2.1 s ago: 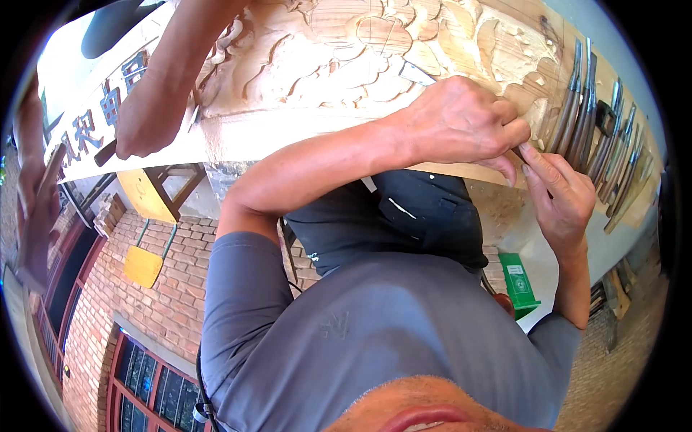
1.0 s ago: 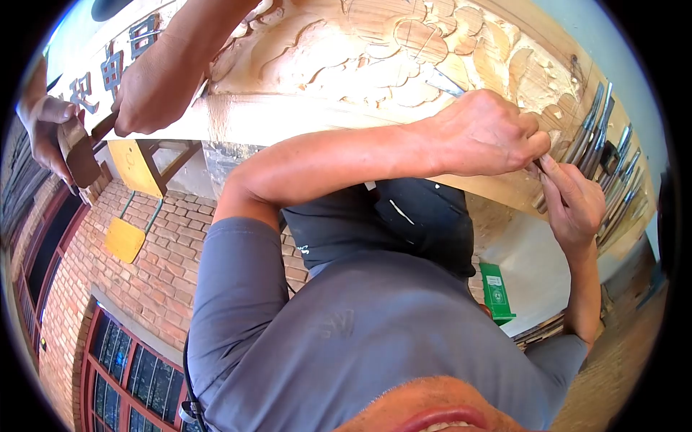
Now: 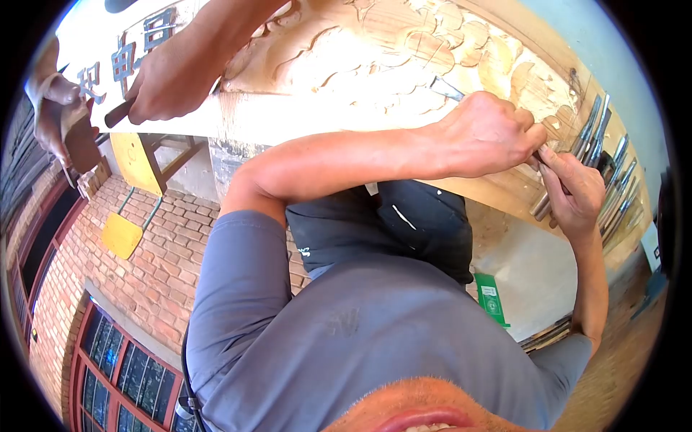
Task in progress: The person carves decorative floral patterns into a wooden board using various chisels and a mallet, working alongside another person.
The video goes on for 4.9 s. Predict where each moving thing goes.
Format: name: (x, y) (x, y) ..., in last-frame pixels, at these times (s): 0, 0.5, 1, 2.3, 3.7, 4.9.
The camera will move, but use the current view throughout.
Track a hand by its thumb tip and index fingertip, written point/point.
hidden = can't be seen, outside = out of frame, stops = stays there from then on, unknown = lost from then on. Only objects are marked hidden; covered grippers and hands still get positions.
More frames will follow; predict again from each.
flat chisel with dark wooden handle: (505, 137) (500, 155) (499, 156) (509, 144) (497, 156) (492, 163)
left hand: (528, 157)/(520, 133) (516, 222)/(514, 176) (514, 220)/(508, 169) (532, 198)/(522, 152) (520, 220)/(513, 176) (509, 233)/(509, 190)
right hand: (547, 165)/(543, 142) (531, 210)/(533, 191) (525, 205)/(529, 180) (542, 184)/(541, 160) (533, 201)/(536, 184) (513, 209)/(519, 197)

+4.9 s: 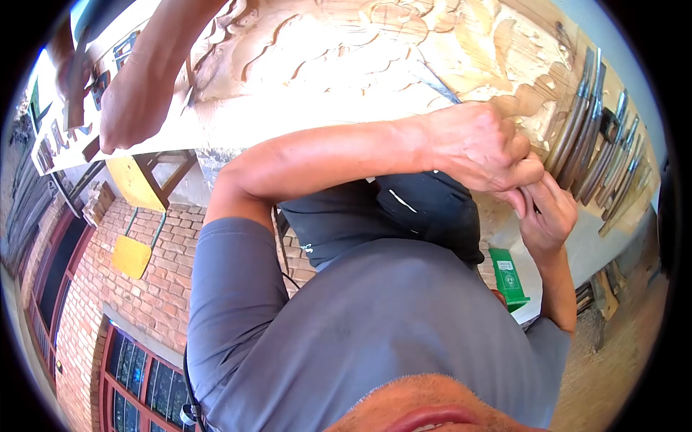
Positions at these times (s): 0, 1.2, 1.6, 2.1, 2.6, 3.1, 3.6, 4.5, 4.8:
flat chisel with dark wooden handle: (487, 133) (483, 135) (458, 150) (447, 149) (446, 158) (437, 160) (429, 162) (450, 155) (448, 155)
left hand: (515, 206)/(509, 159) (509, 217)/(514, 175) (474, 213)/(459, 168) (473, 215)/(453, 163) (452, 238)/(447, 188) (460, 219)/(438, 172) (468, 211)/(437, 167) (471, 219)/(455, 176) (475, 218)/(457, 171)
right hand: (517, 180)/(521, 166) (514, 196)/(517, 179) (480, 210)/(482, 193) (471, 206)/(471, 199) (466, 214)/(471, 200) (450, 225)/(454, 208) (443, 225)/(443, 207) (471, 220)/(475, 202) (471, 219)/(474, 206)

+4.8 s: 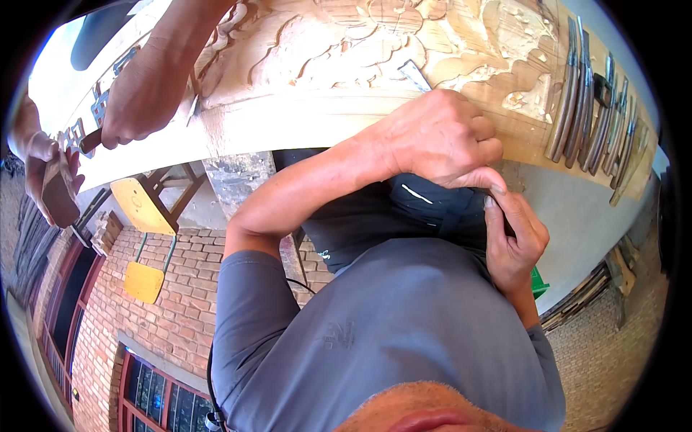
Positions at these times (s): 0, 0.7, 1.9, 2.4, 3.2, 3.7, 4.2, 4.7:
flat chisel with dark wooden handle: (460, 136) (461, 137) (438, 128) (451, 116) (451, 112) (451, 108) (455, 103) (457, 115)
left hand: (495, 194)/(470, 150) (491, 197)/(468, 156) (494, 172)/(451, 140) (491, 177)/(460, 135) (500, 151)/(462, 122) (505, 141)/(466, 120) (502, 167)/(465, 125) (498, 169)/(465, 129)
right hand: (491, 197)/(491, 182) (488, 200)/(489, 185) (468, 181)/(469, 167) (483, 175)/(483, 159) (489, 168)/(487, 151) (488, 162)/(485, 142) (501, 160)/(498, 138) (493, 175)/(492, 155)

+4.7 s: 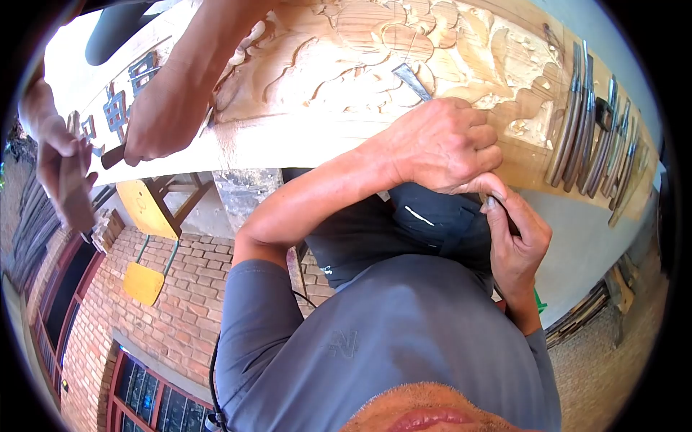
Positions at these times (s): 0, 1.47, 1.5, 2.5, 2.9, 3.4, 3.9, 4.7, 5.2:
flat chisel with dark wooden handle: (461, 143) (462, 135) (462, 135) (457, 128) (451, 144) (443, 141) (457, 125) (437, 159) (434, 155)
left hand: (497, 196)/(468, 157) (504, 177)/(472, 147) (504, 176)/(471, 147) (503, 195)/(471, 152) (493, 201)/(463, 158) (499, 186)/(461, 152) (508, 162)/(477, 135) (472, 217)/(445, 180) (486, 205)/(446, 169)
right hand: (492, 201)/(492, 182) (492, 187)/(492, 174) (491, 187)/(492, 174) (495, 185)/(493, 167) (479, 203)/(479, 191) (469, 199)/(470, 180) (491, 174)/(493, 159) (457, 224)/(454, 201) (453, 223)/(452, 195)

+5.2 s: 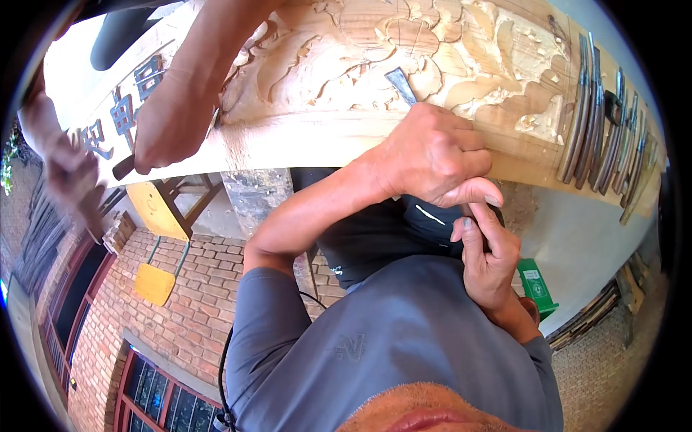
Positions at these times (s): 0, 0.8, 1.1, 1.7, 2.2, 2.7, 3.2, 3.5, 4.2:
flat chisel with dark wooden handle: (443, 152) (432, 151) (431, 147) (455, 149) (452, 149) (448, 148) (446, 143) (447, 143) (470, 145)
left hand: (497, 204)/(455, 166) (497, 190)/(441, 159) (498, 202)/(439, 161) (489, 208)/(458, 165) (497, 207)/(460, 162) (503, 193)/(458, 159) (506, 181)/(458, 152) (511, 186)/(458, 151) (506, 195)/(472, 161)
right hand: (464, 222)/(462, 193) (446, 219)/(447, 191) (444, 215)/(442, 189) (478, 212)/(471, 194) (471, 216)/(471, 200) (470, 209)/(467, 188) (466, 203)/(464, 183) (468, 200)/(465, 180) (498, 206)/(497, 182)

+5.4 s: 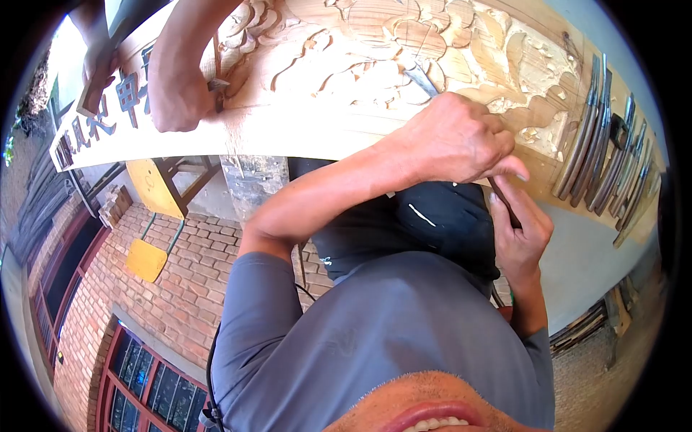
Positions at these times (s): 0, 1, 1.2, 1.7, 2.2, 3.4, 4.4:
flat chisel with dark wooden handle: (469, 138) (477, 145) (479, 144) (478, 136) (480, 141) (476, 133) (539, 117)
left hand: (517, 173)/(481, 146) (510, 192)/(486, 159) (513, 185)/(490, 154) (517, 172)/(489, 145) (514, 179)/(490, 150) (519, 166)/(493, 139) (447, 119)/(417, 78)
right hand: (494, 192)/(496, 170) (502, 202)/(506, 183) (504, 198)/(509, 180) (506, 189)/(508, 171) (512, 192)/(511, 169) (508, 183)/(509, 162) (531, 179)/(543, 158)

